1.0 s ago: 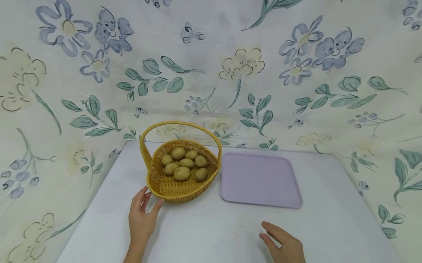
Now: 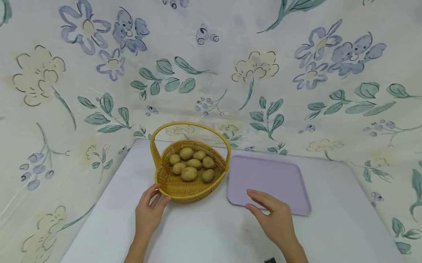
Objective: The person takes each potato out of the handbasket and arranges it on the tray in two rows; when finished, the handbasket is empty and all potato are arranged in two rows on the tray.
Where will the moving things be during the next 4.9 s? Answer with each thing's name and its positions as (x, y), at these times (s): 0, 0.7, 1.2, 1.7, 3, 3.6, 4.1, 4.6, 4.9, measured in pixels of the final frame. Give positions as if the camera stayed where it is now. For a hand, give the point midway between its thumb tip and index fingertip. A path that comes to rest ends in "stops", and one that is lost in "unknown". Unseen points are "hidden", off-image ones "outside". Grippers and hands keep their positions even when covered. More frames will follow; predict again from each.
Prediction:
right hand: (242, 200) (224, 182) (209, 175) (200, 167) (188, 163) (182, 163) (181, 165) stops

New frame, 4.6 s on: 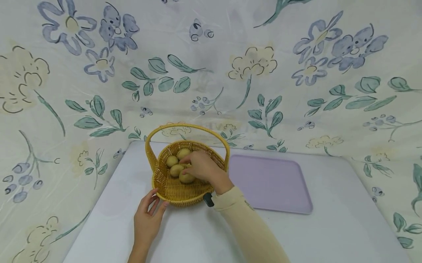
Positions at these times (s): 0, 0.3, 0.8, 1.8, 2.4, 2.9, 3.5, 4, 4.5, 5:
large yellow-brown potato: (187, 177) (187, 177) (187, 177) (185, 177) (185, 177) (184, 178) (184, 178) (184, 179) (178, 174) (179, 173)
right hand: (176, 168) (176, 169) (176, 170) (175, 174) (175, 177) (176, 177) (176, 178) (175, 178) (173, 174) (174, 175)

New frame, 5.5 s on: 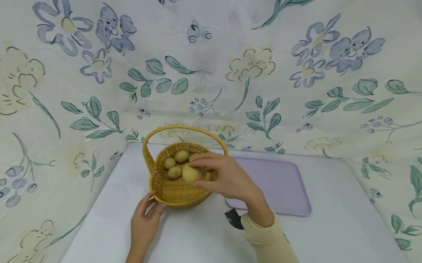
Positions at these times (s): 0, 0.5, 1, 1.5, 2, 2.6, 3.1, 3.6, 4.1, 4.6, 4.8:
large yellow-brown potato: (193, 172) (226, 169) (262, 166) (277, 165) (285, 164) (287, 169) stops
right hand: (188, 176) (222, 171) (257, 168) (271, 165) (280, 162) (283, 165) (285, 165) (285, 165) (283, 165) (284, 161) (285, 158)

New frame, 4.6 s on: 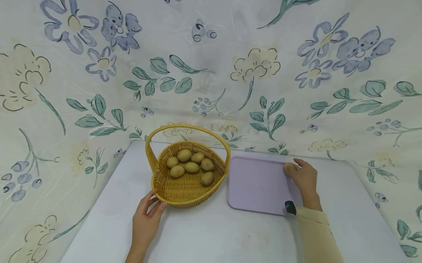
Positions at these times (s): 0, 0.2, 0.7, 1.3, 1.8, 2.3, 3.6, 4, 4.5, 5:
right hand: (288, 162) (288, 160) (282, 153) (271, 153) (256, 156) (229, 164) (192, 163) (187, 160) (182, 158) (183, 158)

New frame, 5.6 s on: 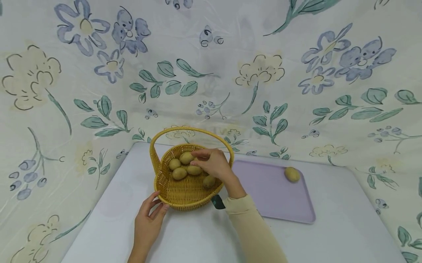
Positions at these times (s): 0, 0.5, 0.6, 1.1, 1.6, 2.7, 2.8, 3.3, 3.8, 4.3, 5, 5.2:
oblong yellow-brown potato: (194, 170) (194, 170) (194, 170) (194, 170) (194, 170) (194, 173) (193, 174) (193, 175) (192, 174) (192, 171) (201, 171) (211, 172)
right hand: (186, 158) (185, 157) (185, 157) (183, 160) (185, 163) (187, 171) (186, 172) (185, 176) (183, 175) (183, 170) (193, 171) (204, 171)

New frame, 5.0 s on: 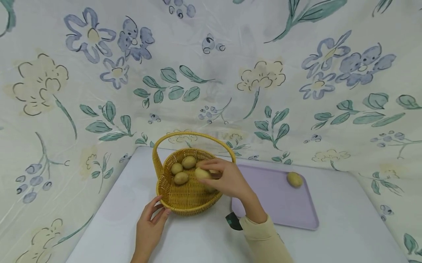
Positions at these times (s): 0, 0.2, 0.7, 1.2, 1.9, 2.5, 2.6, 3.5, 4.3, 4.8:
oblong yellow-brown potato: (203, 175) (213, 175) (245, 173) (273, 172) (284, 174) (281, 176) (281, 176) (279, 180) (279, 180) hidden
right hand: (195, 175) (206, 175) (241, 174) (268, 171) (280, 171) (276, 172) (276, 173) (275, 168) (263, 163) (243, 168)

